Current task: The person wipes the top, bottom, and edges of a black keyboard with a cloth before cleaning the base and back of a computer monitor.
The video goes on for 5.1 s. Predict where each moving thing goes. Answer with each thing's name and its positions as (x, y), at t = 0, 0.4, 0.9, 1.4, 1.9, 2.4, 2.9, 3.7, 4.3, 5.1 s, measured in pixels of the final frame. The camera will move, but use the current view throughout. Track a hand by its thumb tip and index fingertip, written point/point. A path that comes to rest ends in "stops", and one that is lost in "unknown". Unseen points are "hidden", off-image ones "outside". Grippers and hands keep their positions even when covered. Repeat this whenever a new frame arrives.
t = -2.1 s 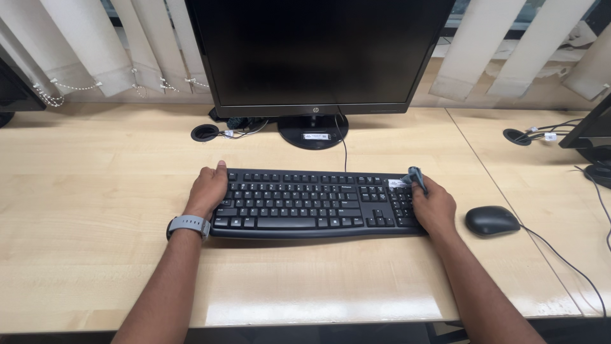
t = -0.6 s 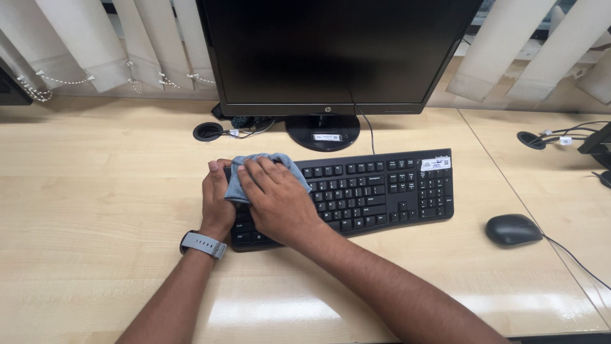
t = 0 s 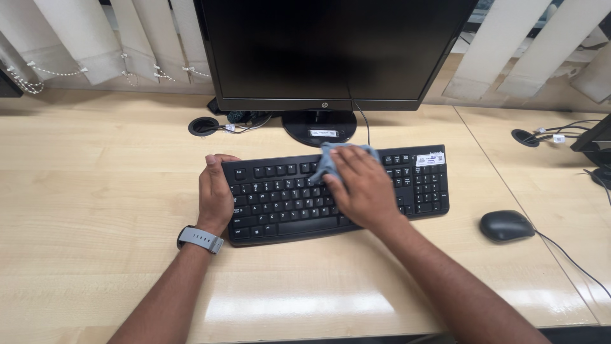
blue-grey cleaning cloth: (339, 161) (400, 153) (433, 154) (439, 197) (401, 221) (318, 243) (262, 215) (290, 194) (363, 179) (410, 152)
left hand: (209, 158)/(241, 170) (211, 158)/(241, 170) (211, 157)/(241, 169) (211, 156)/(241, 170) (215, 155)/(242, 171) (214, 160)/(242, 160) (211, 167)/(247, 168) (214, 165)/(248, 171) (218, 162)/(247, 170) (223, 160)/(249, 170)
right hand: (329, 176)/(336, 153) (403, 150)/(407, 146) (438, 155)/(445, 142) (440, 204)/(450, 189) (393, 239)/(407, 219) (311, 266)/(318, 236) (246, 242)/(243, 205) (288, 212)/(281, 181) (367, 190)/(358, 170) (417, 162)/(409, 141)

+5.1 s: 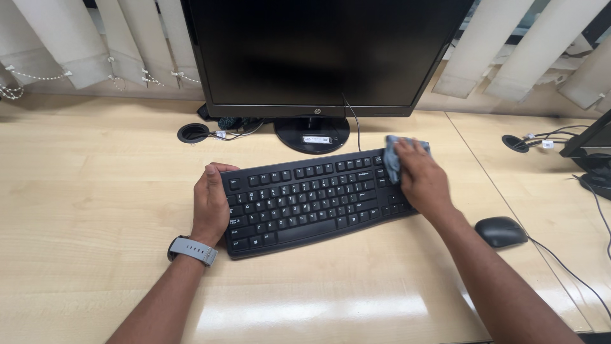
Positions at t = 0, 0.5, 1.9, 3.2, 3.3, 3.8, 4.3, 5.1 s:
blue-grey cleaning cloth: (399, 157) (418, 147) (452, 145) (228, 177) (234, 177) (257, 171) (228, 170) (229, 170)
left hand: (210, 166)/(238, 176) (204, 166)/(234, 174) (198, 161)/(227, 187) (194, 163)/(227, 186) (195, 164)/(230, 184) (189, 165)/(230, 182) (192, 168)/(229, 180) (193, 170)/(234, 178)
right hand: (406, 167)/(398, 146) (425, 152)/(427, 132) (459, 153)/(451, 151) (233, 179)/(222, 159) (244, 176)/(234, 158) (259, 169)/(261, 158) (221, 177)/(235, 161) (226, 172)/(234, 162)

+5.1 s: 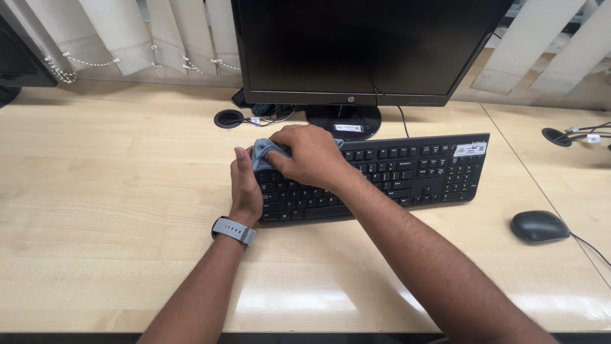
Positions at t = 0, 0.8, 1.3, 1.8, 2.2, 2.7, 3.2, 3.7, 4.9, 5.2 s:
black keyboard: (367, 179) (372, 181) (375, 184) (379, 185) (378, 186) (373, 187) (371, 187) (366, 179) (364, 181) (362, 182)
blue-grey cleaning cloth: (269, 153) (271, 149) (332, 151) (381, 152) (403, 157) (420, 196) (446, 172) (411, 211) (436, 213) (427, 207)
left hand: (238, 151)/(272, 162) (241, 151)/(277, 161) (255, 143)/(259, 174) (258, 143)/(260, 174) (258, 142)/(260, 174) (258, 141)/(259, 174) (257, 139)/(263, 170) (254, 140)/(258, 172) (253, 140)/(262, 170) (252, 140)/(267, 168)
right hand: (267, 155)/(274, 146) (275, 150)/(280, 144) (333, 150)/(331, 145) (387, 153)/(380, 145) (410, 165)/(394, 142) (418, 215)/(409, 189) (453, 171)/(461, 150) (417, 221)/(417, 206) (448, 221)/(447, 205) (429, 218)/(431, 207)

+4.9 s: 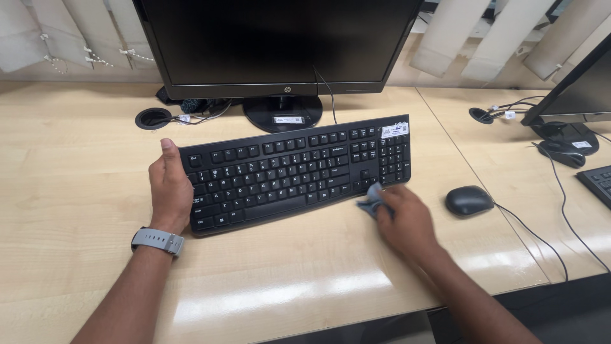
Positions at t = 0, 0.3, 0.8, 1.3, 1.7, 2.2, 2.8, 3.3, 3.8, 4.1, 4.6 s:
blue-grey cleaning cloth: (372, 200) (363, 194) (248, 227) (267, 223) (367, 193) (345, 139) (351, 187) (353, 202) (355, 200) (333, 149) (262, 147)
left hand: (166, 141)/(184, 174) (166, 141)/(190, 171) (165, 143)/(193, 171) (166, 140)/(184, 174) (167, 142)/(183, 176) (170, 143)/(182, 177) (169, 144)/(184, 179) (171, 143)/(184, 177) (170, 142)/(185, 176) (167, 144)/(199, 166) (166, 143)/(197, 167)
right hand: (383, 206)/(381, 191) (365, 206)/(367, 194) (258, 241)/(249, 232) (274, 235)/(265, 223) (368, 202)/(372, 191) (347, 146)/(349, 132) (352, 196)/(356, 183) (355, 212)/(359, 198) (359, 208)/(360, 193) (344, 156)/(343, 134) (257, 150)/(246, 125)

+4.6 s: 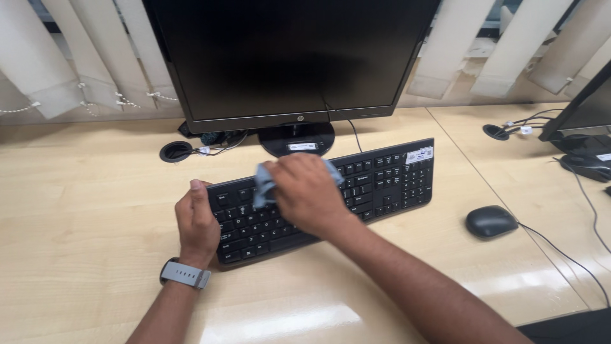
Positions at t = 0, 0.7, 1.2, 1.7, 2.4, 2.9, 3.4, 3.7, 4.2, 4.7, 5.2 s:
black keyboard: (323, 201) (319, 211) (325, 207) (318, 188) (317, 191) stops
blue-grey cleaning cloth: (282, 182) (428, 178) (434, 189) (443, 197) (432, 201) (444, 171) (377, 174) (363, 180) (392, 164) (328, 187) (243, 195)
left hand: (193, 182)/(220, 202) (191, 178)/(218, 200) (165, 186)/(188, 168) (134, 184)/(200, 184) (192, 171)/(211, 168) (196, 172)/(214, 177) (194, 173)/(213, 187) (195, 173)/(212, 192) (194, 173)/(212, 191) (192, 176)/(215, 187) (187, 177)/(210, 188)
right hand: (277, 184)/(267, 162) (429, 170)/(420, 169) (427, 177)/(413, 176) (445, 167)/(431, 165) (429, 164)/(419, 181) (448, 157)/(453, 142) (381, 189)/(380, 158) (370, 200)/(372, 158) (407, 179)/(405, 153) (327, 191)/(314, 174) (239, 200)/(226, 184)

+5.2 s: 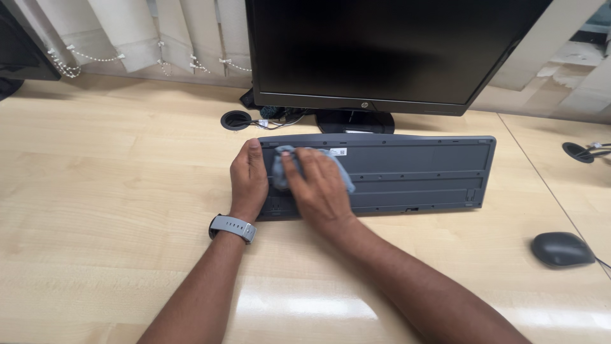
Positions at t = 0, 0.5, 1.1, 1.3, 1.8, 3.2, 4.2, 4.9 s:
blue-grey cleaning cloth: (301, 168) (292, 149) (295, 188) (295, 201) (273, 203) (296, 221) (263, 204) (279, 206)
left hand: (254, 141)/(270, 156) (250, 141)/(270, 159) (256, 140)/(269, 162) (262, 141)/(271, 163) (258, 139)/(271, 158) (259, 139)/(268, 163) (257, 137)/(267, 161) (274, 143)/(273, 161)
right hand: (296, 173)/(286, 155) (296, 154)/(284, 132) (302, 199)/(294, 180) (304, 212)/(296, 194) (288, 211)/(281, 196) (303, 229)/(295, 210) (278, 214)/(272, 199) (295, 217)/(291, 204)

